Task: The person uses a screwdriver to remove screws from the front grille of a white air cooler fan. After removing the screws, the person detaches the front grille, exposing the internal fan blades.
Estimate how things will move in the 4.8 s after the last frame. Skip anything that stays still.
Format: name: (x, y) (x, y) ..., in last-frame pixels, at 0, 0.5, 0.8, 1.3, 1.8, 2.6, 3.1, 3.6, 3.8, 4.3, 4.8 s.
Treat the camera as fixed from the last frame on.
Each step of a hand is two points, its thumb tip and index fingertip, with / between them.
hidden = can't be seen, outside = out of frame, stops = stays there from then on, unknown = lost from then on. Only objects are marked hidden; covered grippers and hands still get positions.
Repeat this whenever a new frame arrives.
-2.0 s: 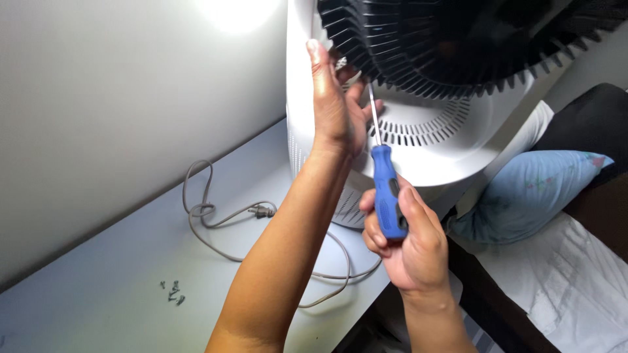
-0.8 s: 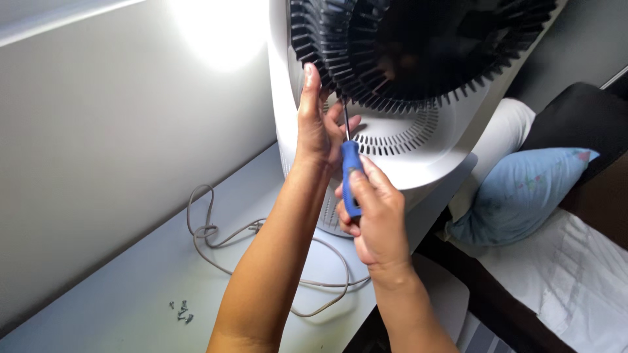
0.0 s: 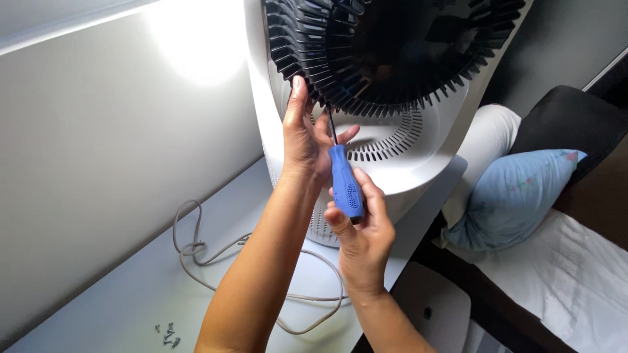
blue-handled screwdriver: (341, 167) (328, 156) (336, 154) (336, 151) (323, 152) (328, 155) (327, 151) (323, 153) (326, 154) (329, 149) (324, 137)
left hand: (296, 82)/(317, 76) (285, 86)/(307, 78) (284, 79)/(311, 74) (315, 99)/(307, 67) (316, 113)/(300, 87) (323, 127)/(326, 118) (324, 129)/(328, 118) (325, 134)/(331, 119) (336, 123)/(328, 109) (320, 128)/(325, 108) (312, 115)/(309, 88)
right hand: (330, 207)/(351, 168) (312, 200)/(328, 155) (343, 191)/(344, 161) (323, 215)/(334, 174) (337, 191)/(345, 156) (325, 185)/(330, 165) (337, 175)/(333, 162) (334, 173)/(330, 160) (320, 179)/(337, 156) (334, 177)/(340, 163) (345, 151)/(332, 138)

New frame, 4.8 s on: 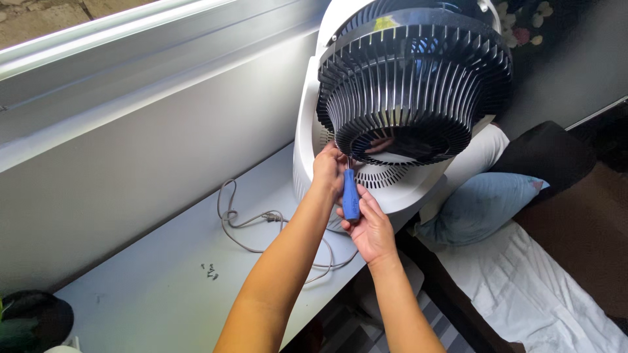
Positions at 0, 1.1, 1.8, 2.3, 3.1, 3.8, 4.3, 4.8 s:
blue-handled screwdriver: (350, 184) (348, 188) (351, 190) (358, 203) (356, 197) (342, 190) (340, 185) (338, 184)
left hand: (343, 152)/(344, 132) (317, 124)/(348, 120) (317, 123)/(348, 119) (318, 123)/(346, 115) (323, 125)/(347, 115) (316, 111)/(346, 100) (312, 111)/(340, 105) (310, 115)/(343, 107)
right hand: (361, 199)/(354, 183) (347, 206)/(354, 190) (342, 213)/(359, 202) (349, 227)/(367, 215) (362, 212)/(362, 194) (353, 203)/(347, 185) (352, 197)/(342, 180) (351, 195)/(338, 182)

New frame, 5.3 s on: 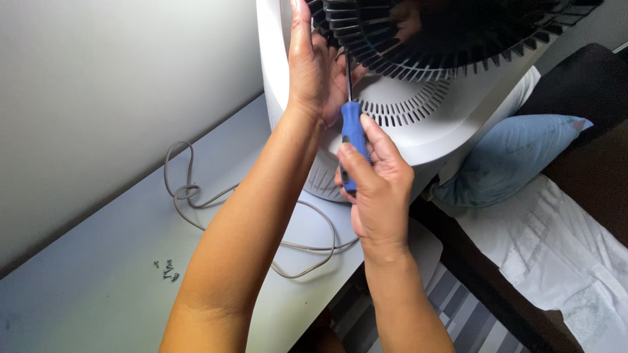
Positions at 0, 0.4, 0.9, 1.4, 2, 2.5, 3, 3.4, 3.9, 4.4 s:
blue-handled screwdriver: (352, 126) (353, 126) (353, 129) (351, 126) (353, 131) (354, 131) (354, 130) (352, 131) (353, 135) (372, 129)
left hand: (295, 7)/(348, 5) (288, 9)/(353, 8) (289, 8)/(356, 15) (284, 14)/(345, 11) (286, 11)/(349, 14) (296, 13)/(352, 15) (290, 12)/(353, 16) (292, 7)/(352, 12) (287, 17)/(347, 19) (293, 0)/(357, 8)
right hand: (345, 148)/(359, 113) (325, 160)/(370, 118) (361, 157)/(367, 136) (325, 170)/(359, 130) (332, 168)/(363, 136) (326, 172)/(347, 152) (333, 180)/(362, 145) (342, 172)/(365, 135) (347, 157)/(363, 134) (354, 171)/(391, 139)

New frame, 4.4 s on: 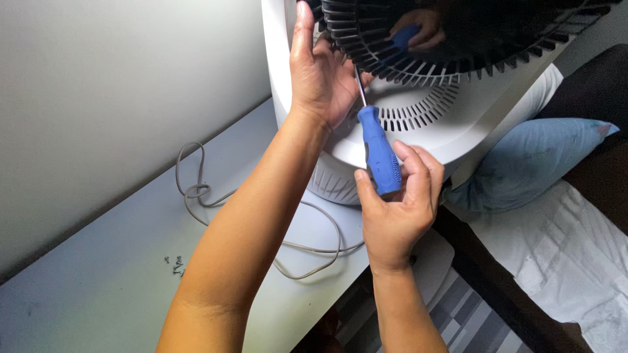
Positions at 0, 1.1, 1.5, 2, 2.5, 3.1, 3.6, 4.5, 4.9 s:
blue-handled screwdriver: (373, 132) (358, 134) (358, 133) (366, 133) (369, 138) (393, 187) (319, 237) (212, 277) (215, 277)
left hand: (296, 5)/(363, 10) (299, 12)/(365, 10) (297, 14)/(366, 13) (308, 21)/(359, 12) (309, 26)/(348, 23) (335, 86)/(340, 81) (159, 189)/(172, 186) (190, 285)/(179, 279) (214, 271)/(209, 265)
right hand: (355, 174)/(392, 143) (363, 172)/(365, 139) (371, 170)/(367, 139) (337, 174)/(356, 152) (351, 184)/(345, 179) (375, 225)/(391, 220) (330, 250)/(328, 208) (243, 288)/(235, 260) (242, 292)/(233, 266)

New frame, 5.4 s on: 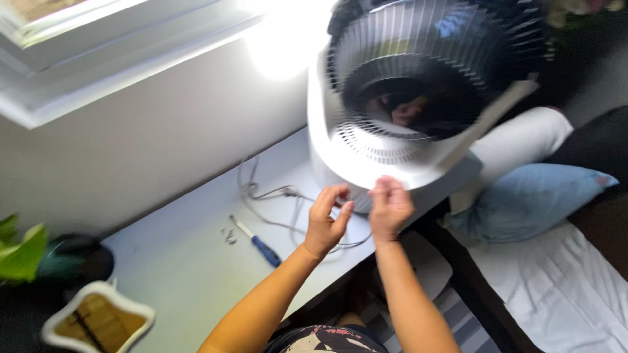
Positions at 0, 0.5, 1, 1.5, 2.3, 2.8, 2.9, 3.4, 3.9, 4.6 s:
white air cooler fan: (407, 118) (371, 126) (375, 125) (370, 128) (373, 123) (386, 125) (390, 127) (392, 124) (401, 131) (387, 125)
white-rimmed round front grille: hidden outside outside outside outside (540, 31) (546, 36) (542, 67) (563, 69) (498, 91)
left hand: (350, 203)/(345, 188) (376, 135)/(340, 128) (353, 129)/(358, 115) (351, 132)/(368, 129) (358, 156)/(314, 150) (349, 160)/(332, 145) (346, 156)/(331, 138) (337, 123)/(329, 107) (441, 194)/(420, 177) (398, 173)/(380, 180)
right hand: (380, 183)/(380, 179) (506, 131)/(493, 116) (534, 91)/(511, 79) (526, 56)/(497, 49) (500, 82)/(467, 77) (524, 104)/(493, 93) (527, 117)/(501, 104) (512, 166)/(503, 155) (512, 156)/(504, 148) (478, 158)/(477, 152)

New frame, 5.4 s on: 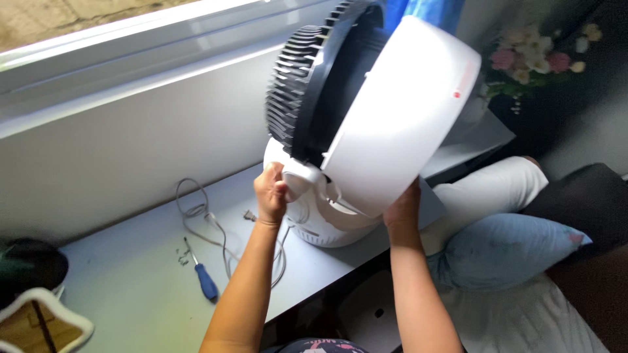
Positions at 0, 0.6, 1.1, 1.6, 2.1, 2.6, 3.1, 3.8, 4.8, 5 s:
white air cooler fan: (319, 142) (305, 142) (320, 138) stops
white-rimmed round front grille: (402, 118) (395, 100) (401, 110) (530, 193) (511, 266) outside outside (99, 307) (103, 270) (105, 265)
left hand: (281, 182)/(283, 168) (394, 176)/(352, 104) (406, 181)/(370, 115) (492, 283)/(488, 206) (440, 331)/(444, 309) outside outside outside (108, 321)/(110, 310) (143, 307)/(142, 301)
right hand: (390, 173)/(398, 162) (422, 159)/(404, 148) (420, 169)/(402, 161) (451, 204)/(433, 195) (457, 228)/(444, 213) (420, 292)/(415, 266) (269, 294)/(273, 263) (195, 266)/(188, 240) (188, 242)/(200, 226) (204, 234)/(212, 228)

